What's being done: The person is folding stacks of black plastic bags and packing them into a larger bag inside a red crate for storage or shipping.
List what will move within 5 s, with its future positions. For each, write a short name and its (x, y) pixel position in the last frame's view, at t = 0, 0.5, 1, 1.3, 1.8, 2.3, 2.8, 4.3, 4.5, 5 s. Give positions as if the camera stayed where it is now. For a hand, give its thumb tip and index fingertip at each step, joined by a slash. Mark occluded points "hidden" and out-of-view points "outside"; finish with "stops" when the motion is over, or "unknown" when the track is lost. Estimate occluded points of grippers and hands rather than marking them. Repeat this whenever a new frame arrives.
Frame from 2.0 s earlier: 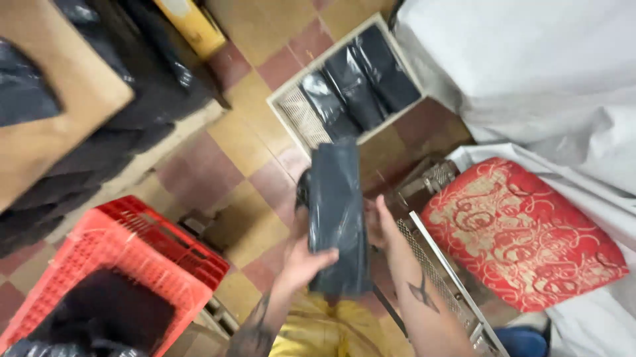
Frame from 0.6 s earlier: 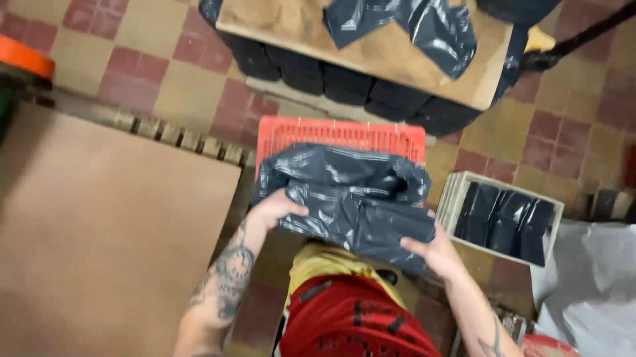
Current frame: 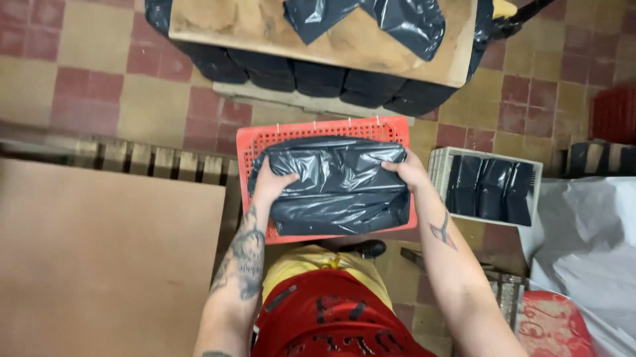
large black plastic bag: (333, 203) (327, 188) (339, 182) (343, 184) (348, 185) (347, 183) (345, 186) (352, 190) stops
folded stack of black bags: (338, 171) (335, 170) (336, 168) (335, 173) (333, 167) (331, 184) (344, 193) stops
left hand: (303, 176)/(272, 154) (372, 194)/(384, 168) (377, 186)/(384, 166) (377, 184)/(382, 165) (282, 141)/(257, 136) (276, 163)/(275, 159) (268, 178)/(268, 183) (408, 220)/(409, 224) (422, 287)/(418, 276) (396, 259)/(388, 258)
right hand: (378, 165)/(389, 149) (395, 155)/(393, 152) (419, 157)/(420, 153) (419, 181)/(417, 176) (361, 197)/(358, 187) (296, 188)/(284, 172) (307, 200)/(312, 196) (439, 312)/(438, 300) (465, 316)/(462, 307) (501, 326)/(496, 330)

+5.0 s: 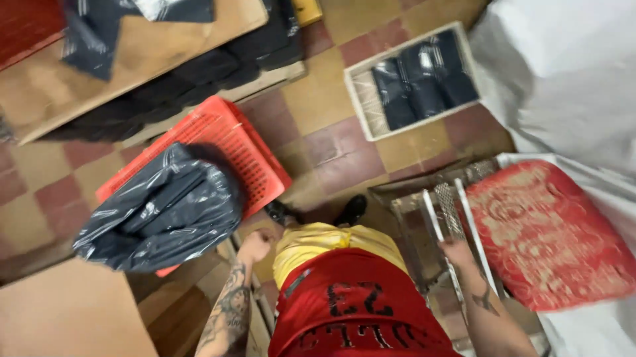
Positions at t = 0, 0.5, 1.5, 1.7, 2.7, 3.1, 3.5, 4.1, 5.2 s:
folded stack of black bags: (394, 94) (394, 94) (405, 121) (401, 116) (401, 104) (396, 100) (401, 88) (373, 260) (183, 229)
left hand: (273, 237)/(275, 237) (295, 227)/(293, 227) (400, 124)/(386, 124) (400, 121)/(390, 125) (401, 108)/(396, 112) (393, 104)/(394, 108) (408, 94)/(402, 105) (331, 285)/(340, 263) (150, 250)/(142, 238)
right hand: (438, 241)/(441, 245) (408, 208)/(411, 206) (443, 170)/(443, 175) (444, 168)/(443, 173) (444, 168)/(442, 171) (442, 162)/(442, 170) (438, 166)/(443, 167) (474, 230)/(415, 218) (209, 206)/(214, 188)

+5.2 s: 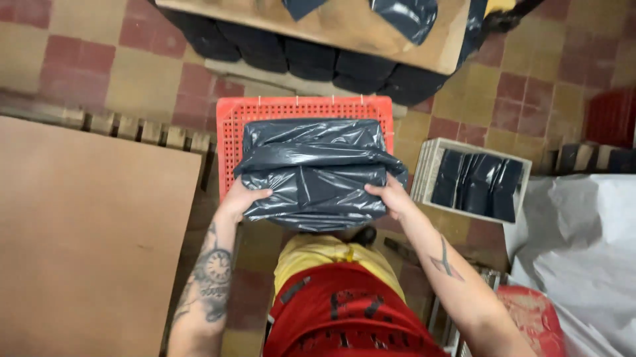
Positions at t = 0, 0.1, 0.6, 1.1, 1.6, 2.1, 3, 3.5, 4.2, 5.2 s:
large black plastic bag: (316, 159) (316, 159) (320, 164) (322, 164) (318, 166) (316, 168) (308, 172) (307, 177) (335, 180) (350, 171)
folded stack of black bags: (314, 191) (316, 195) (321, 191) (320, 192) (315, 187) (313, 189) (308, 184) (318, 187) (332, 188) (333, 178)
left hand: (276, 193)/(257, 173) (276, 196)/(256, 177) (277, 192)/(251, 179) (253, 181)/(238, 180) (256, 186)/(249, 183) (254, 208)/(250, 205) (238, 187)/(235, 179) (243, 183)/(240, 175) (372, 188)/(373, 168) (302, 193)/(265, 167)
right hand: (364, 187)/(371, 173) (363, 186)/(372, 171) (365, 183)/(378, 173) (361, 181)/(375, 173) (359, 178)/(377, 169) (357, 177)/(376, 167) (354, 190)/(369, 166) (296, 201)/(293, 187) (397, 175)/(396, 169) (414, 171)/(411, 171)

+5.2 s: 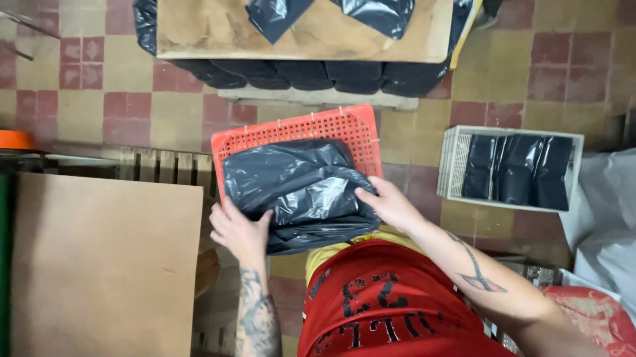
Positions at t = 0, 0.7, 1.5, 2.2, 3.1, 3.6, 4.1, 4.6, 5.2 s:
large black plastic bag: (296, 195) (302, 190) (277, 184) stops
folded stack of black bags: (517, 170) (517, 170) (517, 170) (517, 170) (517, 187) (520, 188) (522, 184) (517, 177) (520, 206)
left hand: (268, 216)/(225, 199) (197, 166)/(206, 178) (398, 283)/(389, 284) (489, 207)/(477, 209) (521, 188)/(500, 183) (517, 186)/(502, 185) (525, 182)/(512, 183) (516, 177)/(507, 179) (504, 217)/(487, 221)
right hand: (355, 190)/(355, 189) (379, 169)/(378, 174) (443, 310)/(440, 316) (538, 266)/(547, 268) (522, 260)/(521, 266) (525, 258)/(523, 263) (523, 260)/(521, 263) (523, 267)/(524, 268) (520, 222)/(524, 223)

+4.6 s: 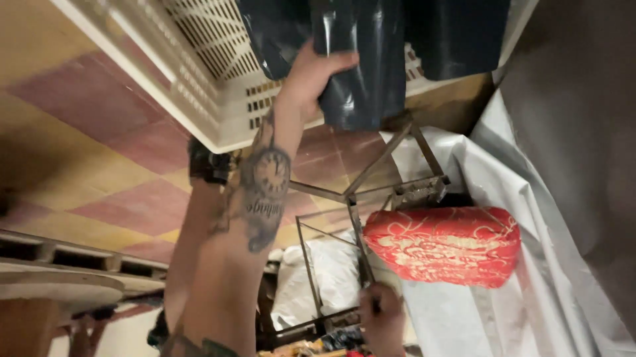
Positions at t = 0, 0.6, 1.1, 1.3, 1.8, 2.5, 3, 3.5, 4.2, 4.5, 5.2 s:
folded stack of black bags: (360, 61) (312, 356) outside outside outside outside outside outside outside outside outside
left hand: (357, 58)/(344, 39) (293, 335)/(280, 291) outside outside outside outside outside outside outside outside outside
right hand: (367, 295)/(368, 292) outside/(337, 335) outside outside outside outside outside outside outside unknown

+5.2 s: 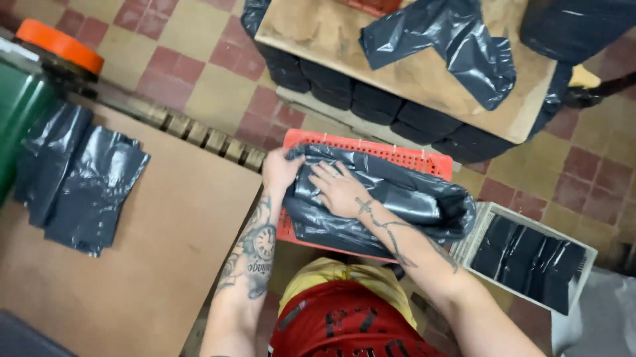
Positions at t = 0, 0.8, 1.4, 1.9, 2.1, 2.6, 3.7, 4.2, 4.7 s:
large black plastic bag: (376, 203) (369, 221) (359, 235) (351, 228) (339, 217) (285, 188) stops
folded stack of black bags: (370, 196) (362, 210) (382, 219) (386, 227) (376, 233) hidden hidden hidden hidden
folded stack of black bags: (558, 273) (558, 273) (558, 273) (558, 273) (558, 273) (558, 273) (559, 285) (563, 288) (567, 280)
left hand: (307, 157)/(297, 158) (279, 177)/(282, 178) (386, 220)/(408, 204) (346, 246)/(351, 227) (323, 255)/(316, 217) (471, 341)/(467, 340) (550, 291)/(534, 287) (564, 291)/(541, 284) (568, 283)/(550, 282)
right hand: (320, 197)/(312, 178) (395, 248)/(397, 244) (431, 291)/(423, 265) (430, 311)/(426, 280) (422, 305)/(424, 273) outside (533, 351)/(531, 355) (538, 339)/(533, 343) (536, 346)/(532, 348)

